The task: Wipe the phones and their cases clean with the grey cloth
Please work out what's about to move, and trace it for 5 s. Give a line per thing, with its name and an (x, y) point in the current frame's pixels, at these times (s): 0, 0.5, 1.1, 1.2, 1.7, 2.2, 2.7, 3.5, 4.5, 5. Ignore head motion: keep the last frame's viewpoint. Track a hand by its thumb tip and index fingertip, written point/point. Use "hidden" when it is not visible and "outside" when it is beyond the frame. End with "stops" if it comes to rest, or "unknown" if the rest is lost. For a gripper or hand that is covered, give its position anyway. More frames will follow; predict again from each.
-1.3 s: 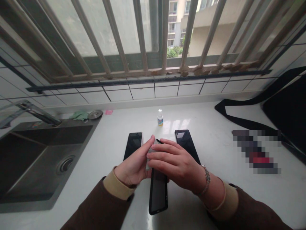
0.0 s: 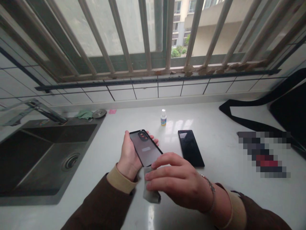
translucent phone case with black rim: (146, 149) (144, 143) (148, 146) (149, 149) (157, 164) (159, 187) (157, 153) hidden (145, 155) (141, 159)
grey cleaning cloth: (151, 186) (149, 158) (161, 142) (161, 143) (163, 145) (163, 140) (167, 137) (144, 160) (141, 174) (152, 151)
left hand: (129, 132)/(147, 132) (124, 128)/(142, 132) (139, 129)/(146, 126) (141, 130)/(148, 127) (155, 137)/(158, 135) (172, 159)/(172, 161) (153, 132)/(152, 134) unknown
right hand: (159, 181)/(150, 183) (161, 171)/(149, 169) (171, 151)/(161, 143) (170, 150)/(161, 141) (170, 147)/(161, 139) (171, 137)/(165, 136) (170, 139)/(166, 139) (157, 168)/(148, 170) (152, 192)/(139, 188) (161, 164)/(147, 160)

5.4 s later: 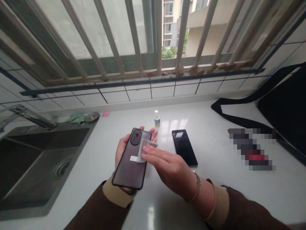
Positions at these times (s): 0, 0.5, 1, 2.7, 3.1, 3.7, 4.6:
translucent phone case with black rim: (133, 158) (147, 171) (132, 151) hidden (148, 154) (151, 141) (153, 142)
grey cleaning cloth: (146, 149) (148, 148) (135, 171) (147, 162) (162, 155) (150, 176) (195, 193)
grey-backed smartphone with barcode sticker: (184, 147) (184, 147) (184, 147) (184, 147) (184, 147) (184, 147) (188, 152)
left hand: (134, 134)/(143, 129) (150, 139)/(155, 136) (129, 136)/(135, 132) unknown
right hand: (154, 162)/(141, 158) (156, 160)/(143, 157) (149, 193)/(137, 192) (147, 157)/(145, 157) (170, 150)/(165, 149) (164, 179)/(153, 180) (193, 187)/(191, 193)

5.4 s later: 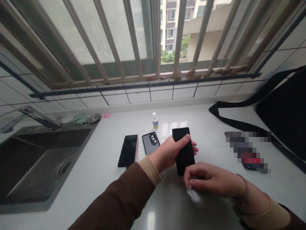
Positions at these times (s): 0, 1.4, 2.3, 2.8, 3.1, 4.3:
grey cleaning cloth: (194, 195) (164, 135) (154, 144) (167, 138) (168, 138) (164, 148)
grey-backed smartphone with barcode sticker: (184, 151) (159, 159) (156, 155) (160, 161) (157, 160) (151, 151)
left hand: (189, 134)/(193, 144) (156, 140)/(169, 137) (152, 139)/(166, 141) (158, 141)/(173, 150) (153, 139)/(172, 147) (134, 137)/(147, 133)
right hand: (188, 187)/(188, 192) (163, 160)/(157, 141) (158, 169)/(150, 150) (172, 144)/(166, 134) (171, 141)/(168, 134) (163, 149)/(156, 153)

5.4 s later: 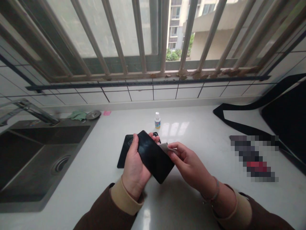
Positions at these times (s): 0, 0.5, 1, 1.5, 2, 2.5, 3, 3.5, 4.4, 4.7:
grey cleaning cloth: (166, 148) (166, 156) (180, 138) (158, 156) (157, 163) (166, 143) (159, 165) (168, 156) (153, 169) (159, 156)
grey-backed smartphone with barcode sticker: (154, 156) (140, 150) (147, 151) (160, 175) (156, 165) (163, 165) (149, 149) (153, 155) (158, 156) (160, 162)
left hand: (138, 134)/(150, 135) (131, 140)/(135, 137) (123, 135)/(143, 138) (151, 140)/(175, 155) (150, 137)/(165, 143) (156, 141)/(170, 142) (138, 136)/(156, 136) (144, 136)/(160, 143) (155, 141)/(171, 146) (157, 141)/(170, 143)
right hand: (168, 151)/(164, 149) (164, 153)/(159, 155) (182, 145)/(176, 136) (169, 166)/(156, 158) (168, 169)/(151, 166) (179, 153)/(163, 143) (173, 164)/(158, 160) (174, 154)/(164, 149) (166, 175)/(151, 173) (171, 163)/(154, 158)

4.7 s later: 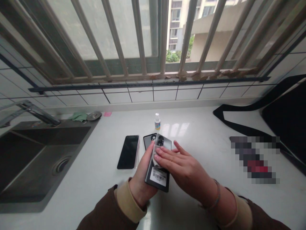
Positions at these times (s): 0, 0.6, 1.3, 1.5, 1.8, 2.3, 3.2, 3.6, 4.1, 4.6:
grey cleaning cloth: (158, 157) (155, 170) (168, 143) (158, 154) (156, 164) (152, 166) (167, 144) (173, 142) (175, 141) (170, 149)
grey-backed smartphone with barcode sticker: (160, 163) (158, 162) (161, 163) (153, 154) (144, 149) (147, 151) (160, 168) (163, 176) (159, 162) (153, 157)
left hand: (157, 143)/(170, 144) (156, 143)/(170, 146) (156, 142)/(167, 139) (145, 141)/(161, 139) (135, 138)/(150, 133) (139, 140)/(154, 138) (162, 145)/(174, 150) (168, 150)/(185, 165) (157, 141)/(166, 145) (150, 138)/(163, 144)
right hand: (170, 164)/(154, 159) (167, 173)/(152, 176) (177, 152)/(164, 143) (170, 163)/(156, 155) (169, 172)/(154, 166) (164, 173)/(150, 171) (176, 153)/(165, 143) (181, 147)/(172, 140) (178, 142)/(169, 138) (170, 148)/(163, 148)

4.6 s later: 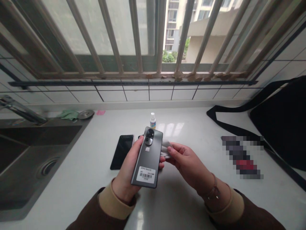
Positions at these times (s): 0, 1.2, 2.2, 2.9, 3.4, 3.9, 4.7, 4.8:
translucent phone case with black rim: (144, 140) (144, 140) (151, 152) (163, 158) (163, 154) (162, 151) (153, 150) (150, 157)
grey cleaning cloth: (165, 149) (175, 137) stops
grey-backed smartphone with barcode sticker: (148, 157) (143, 150) (167, 149) (166, 151) (164, 151) (162, 150) (153, 150) (150, 156)
left hand: (145, 138)/(159, 144) (144, 135)/(140, 132) (147, 153)/(146, 143) (161, 155)/(163, 145) (160, 147)/(162, 141) (158, 146)/(159, 139) (143, 137)/(145, 134) (136, 134)/(145, 134)
right hand: (166, 148)/(158, 148) (178, 135)/(181, 126) (174, 138)/(167, 146) (171, 140)/(169, 137) (167, 146)/(168, 137) (171, 144)/(166, 136) (160, 157)/(168, 173) (156, 165)/(166, 180)

